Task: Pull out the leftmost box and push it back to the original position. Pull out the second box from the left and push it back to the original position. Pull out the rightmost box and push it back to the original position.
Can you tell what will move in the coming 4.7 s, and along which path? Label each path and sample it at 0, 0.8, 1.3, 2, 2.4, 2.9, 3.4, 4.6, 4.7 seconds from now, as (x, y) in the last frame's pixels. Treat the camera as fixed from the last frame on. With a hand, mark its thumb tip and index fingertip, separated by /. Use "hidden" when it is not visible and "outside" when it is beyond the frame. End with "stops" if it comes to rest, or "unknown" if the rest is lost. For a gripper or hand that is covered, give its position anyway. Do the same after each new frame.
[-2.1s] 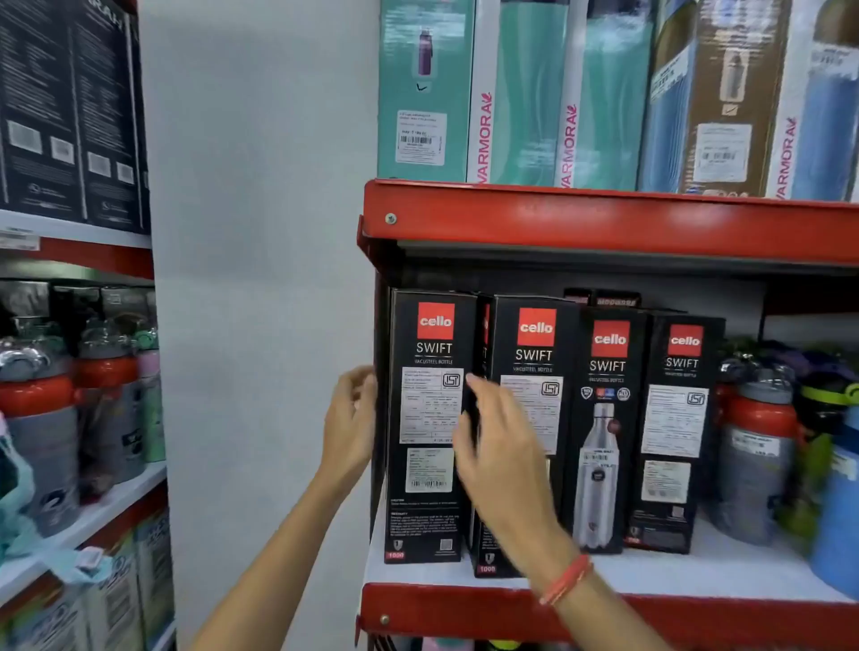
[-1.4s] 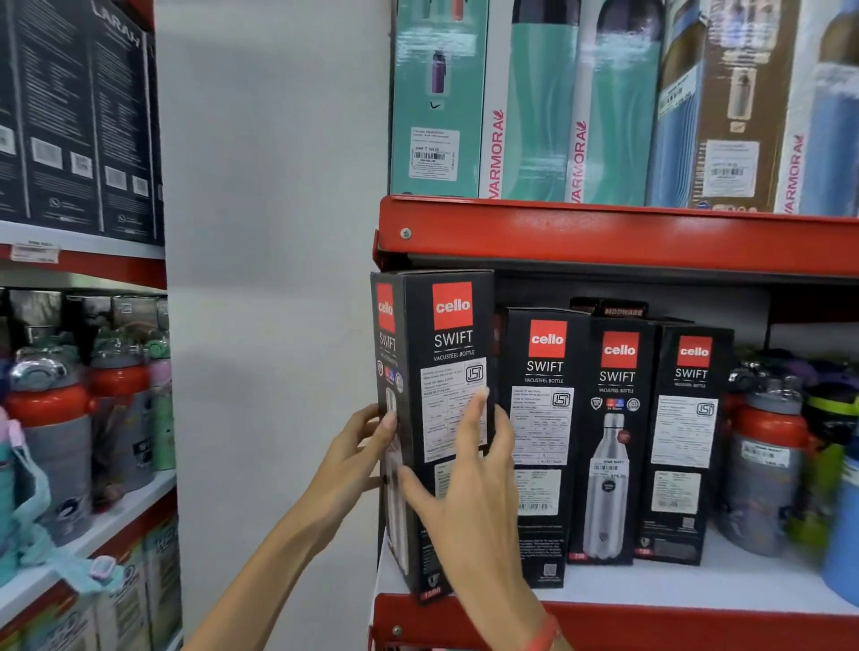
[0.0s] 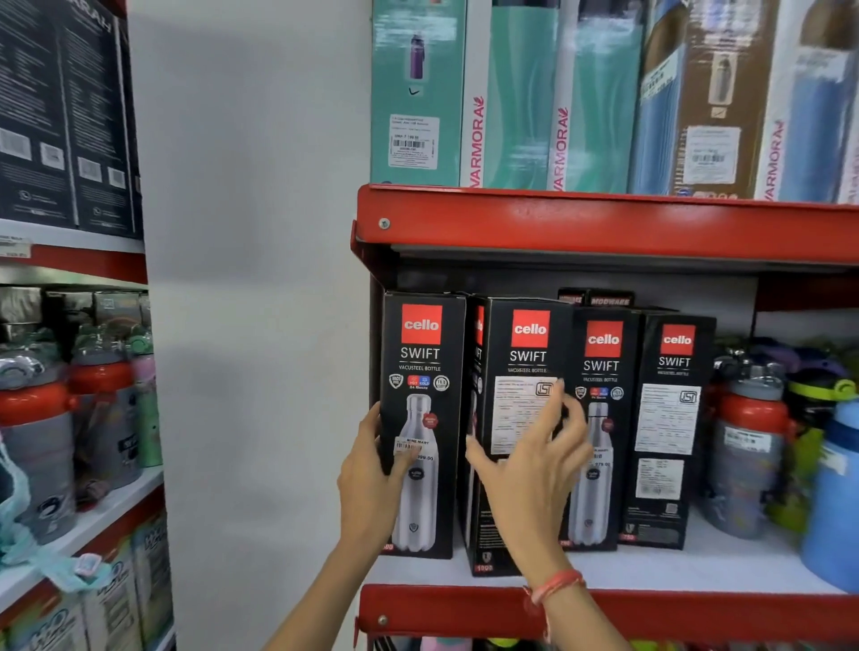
black Cello Swift bottle box: (517, 436) (565, 458) (561, 435) (520, 430) (528, 430) stops
black Cello Swift bottle box: (667, 431) (667, 431) (667, 431) (667, 431) (667, 431) (684, 433) (787, 435) (693, 438) (698, 439)
left hand: (414, 447)/(381, 404) (558, 478)/(509, 384) (578, 458)/(511, 367) (532, 444)/(475, 387) (596, 446)/(592, 388) (633, 449)/(621, 410) (755, 450)/(687, 392) (674, 455)/(637, 400) (676, 454)/(641, 404)
right hand: (467, 435)/(559, 386) (579, 481)/(631, 357) (577, 446)/(588, 349) (550, 411)/(560, 365) (645, 411)/(700, 387) (646, 438)/(732, 390) (801, 451)/(838, 366) (705, 441)/(707, 385) (706, 444)/(713, 383)

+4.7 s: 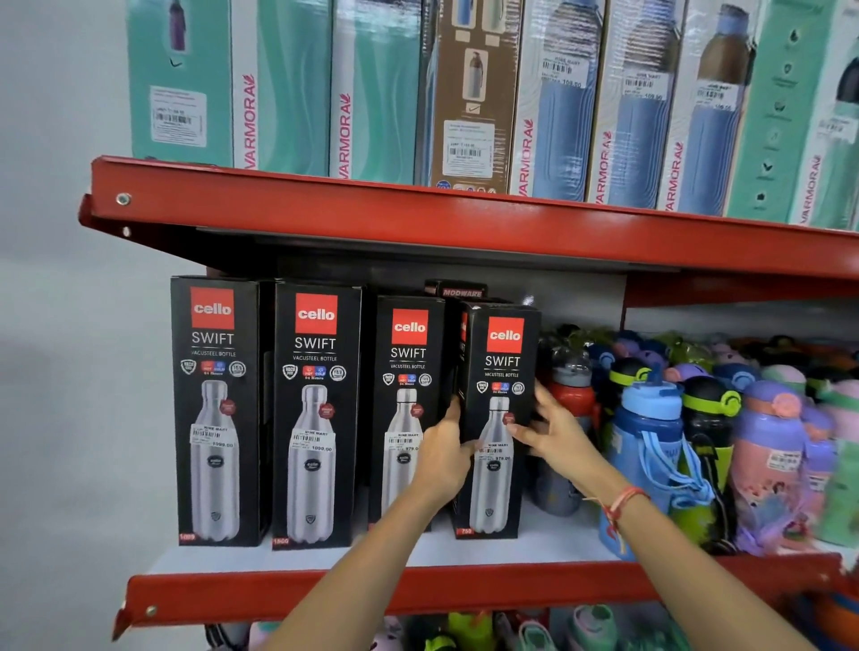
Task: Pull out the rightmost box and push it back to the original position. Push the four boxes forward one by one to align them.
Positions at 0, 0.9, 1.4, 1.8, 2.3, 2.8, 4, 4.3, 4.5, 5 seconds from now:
black Cello Swift bottle box: (217, 413) (202, 411) (161, 432) (182, 436) stops
black Cello Swift bottle box: (314, 416) (314, 416) (314, 416) (314, 416) (314, 416) (299, 420) (306, 431) stops
left hand: (478, 437)/(458, 391) (142, 471)/(159, 435) (74, 519)/(123, 468) (182, 513)/(202, 467) (277, 501)/(261, 483) (289, 497)/(270, 478) (260, 525)/(260, 496) (307, 519)/(313, 478) (412, 505)/(381, 467) (409, 510)/(374, 482)
right hand: (504, 427)/(520, 370) (209, 504)/(258, 443) (199, 534)/(246, 463) (315, 501)/(344, 455) (327, 492)/(347, 455) (320, 491)/(344, 462) (331, 531)/(356, 476) (393, 502)/(408, 469) (419, 497)/(439, 462) (423, 520)/(437, 464)

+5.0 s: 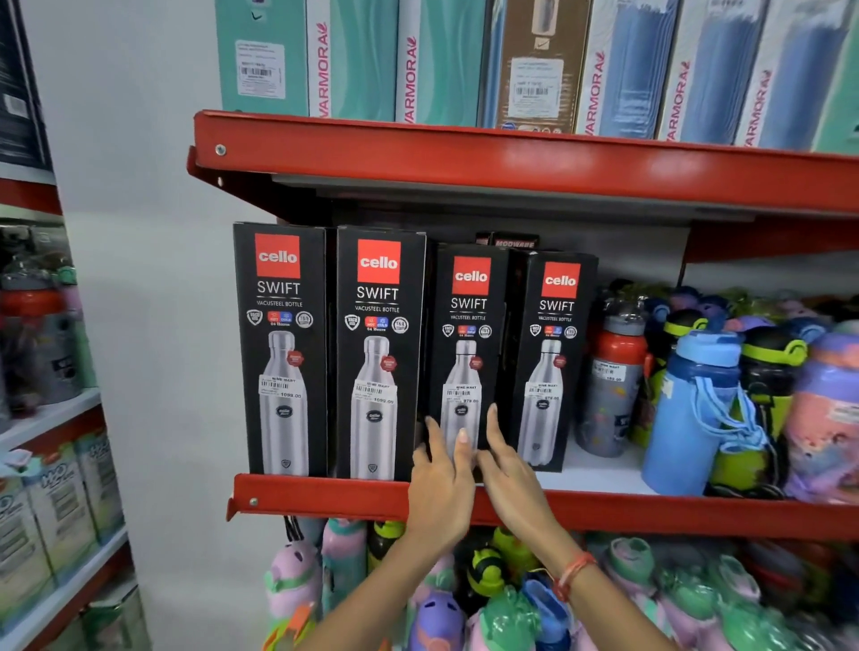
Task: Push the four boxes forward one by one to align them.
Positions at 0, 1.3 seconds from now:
left hand: (467, 433)/(432, 411) (542, 463)/(511, 419)
right hand: (477, 444)/(490, 398) (558, 464)/(580, 406)

